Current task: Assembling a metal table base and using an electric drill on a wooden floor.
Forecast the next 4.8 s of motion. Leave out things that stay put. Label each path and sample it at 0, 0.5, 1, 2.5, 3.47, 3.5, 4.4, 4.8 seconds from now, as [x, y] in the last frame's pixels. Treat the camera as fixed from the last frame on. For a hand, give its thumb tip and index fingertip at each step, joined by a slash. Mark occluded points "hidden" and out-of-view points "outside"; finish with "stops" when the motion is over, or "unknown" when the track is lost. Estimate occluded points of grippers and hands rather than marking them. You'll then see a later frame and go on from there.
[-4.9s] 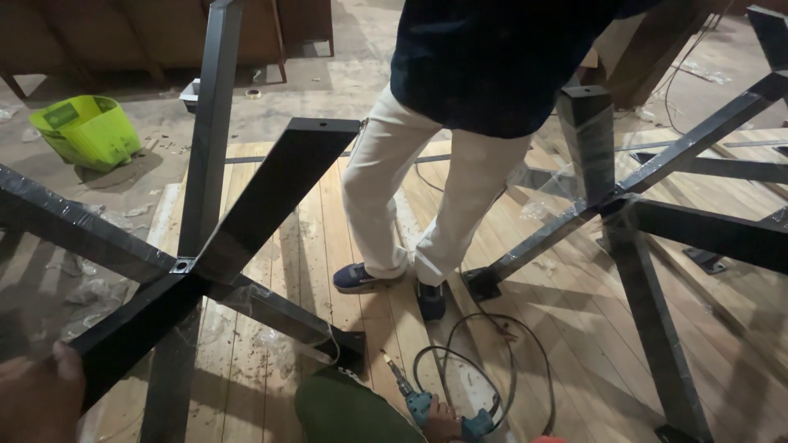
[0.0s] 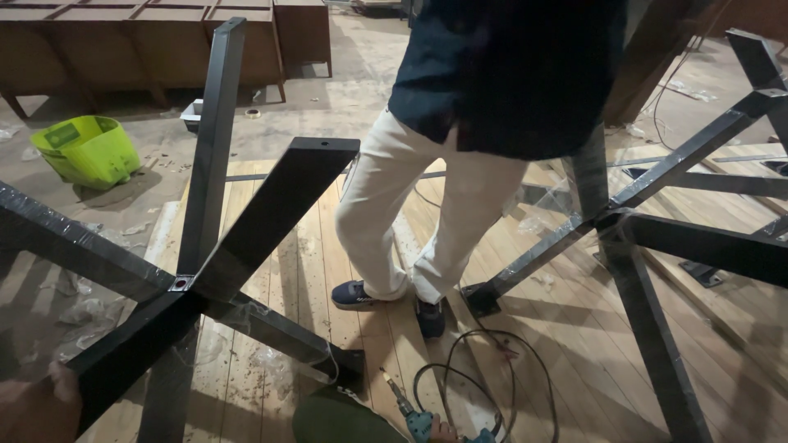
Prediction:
teal corded electric drill: hidden [429, 422] [431, 424] outside outside outside outside outside

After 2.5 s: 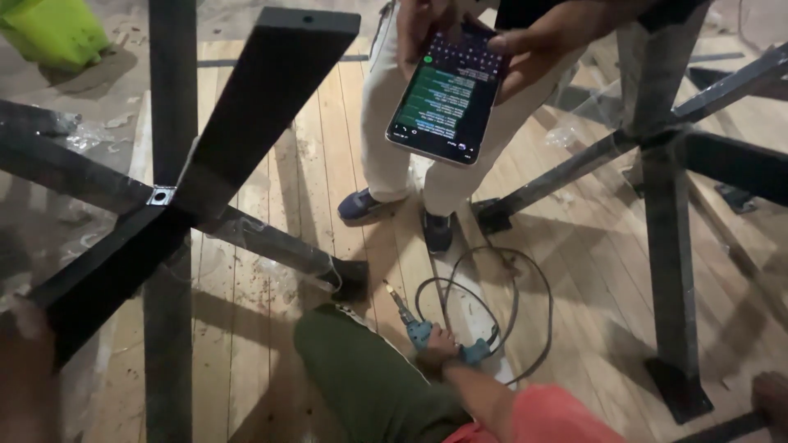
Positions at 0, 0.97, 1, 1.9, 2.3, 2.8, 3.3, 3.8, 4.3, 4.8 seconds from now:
left hand: [37, 317]/[21, 330] [74, 327]/[20, 350] [74, 327]/[22, 352] [80, 325]/[38, 357] [84, 325]/[38, 358] [79, 328]/[42, 357] [80, 328]/[42, 361] [81, 330]/[39, 365] [81, 330]/[32, 365] [78, 331]/[38, 369]
right hand: [421, 345]/[437, 326] [413, 363]/[436, 337] stops

